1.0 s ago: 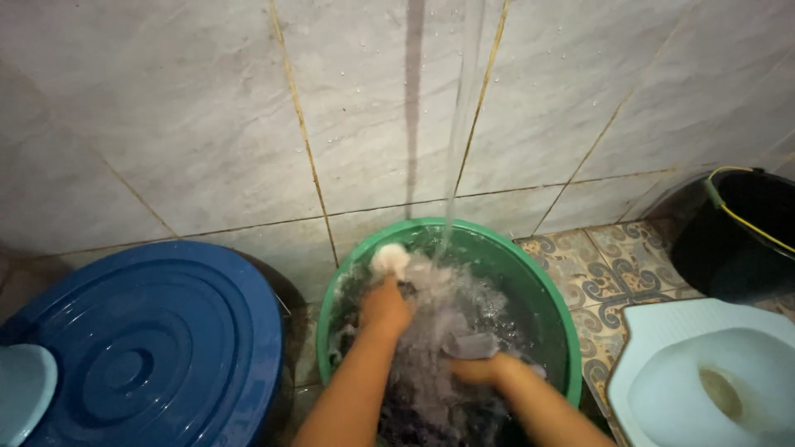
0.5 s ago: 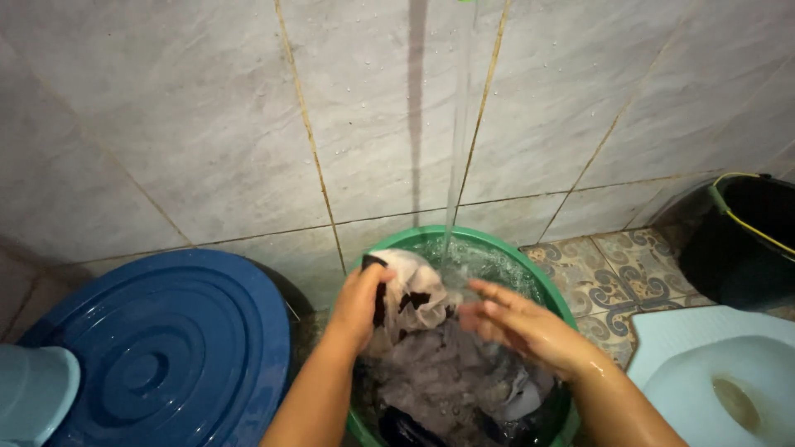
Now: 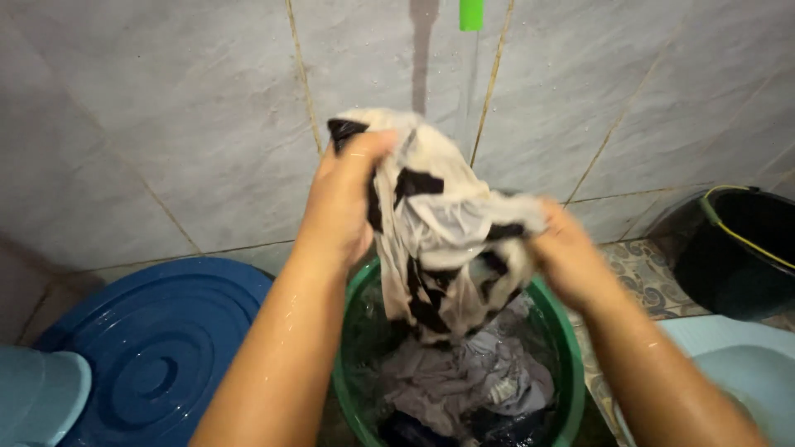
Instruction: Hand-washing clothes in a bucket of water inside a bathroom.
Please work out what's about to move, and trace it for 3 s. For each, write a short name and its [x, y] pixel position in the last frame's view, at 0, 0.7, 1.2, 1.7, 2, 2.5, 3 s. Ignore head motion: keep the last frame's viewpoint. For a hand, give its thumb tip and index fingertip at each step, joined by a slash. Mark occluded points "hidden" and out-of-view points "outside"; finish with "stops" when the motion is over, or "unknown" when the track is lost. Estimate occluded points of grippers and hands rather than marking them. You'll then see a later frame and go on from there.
cream and black patterned garment: [435, 230] [494, 280] [490, 270] [549, 283] [534, 282] [457, 297] [487, 290]
left hand: [381, 135]/[397, 121] [448, 261]/[430, 266] [388, 254]/[385, 251] [503, 321]/[491, 303] [482, 327]/[477, 310] [438, 239]/[432, 245] [387, 276]/[380, 267]
right hand: [521, 225]/[508, 215] [526, 243]/[521, 241] [567, 200]/[567, 201] [576, 199]/[569, 219] [600, 194]/[584, 206] [479, 323]/[501, 339] [547, 250]/[532, 248]

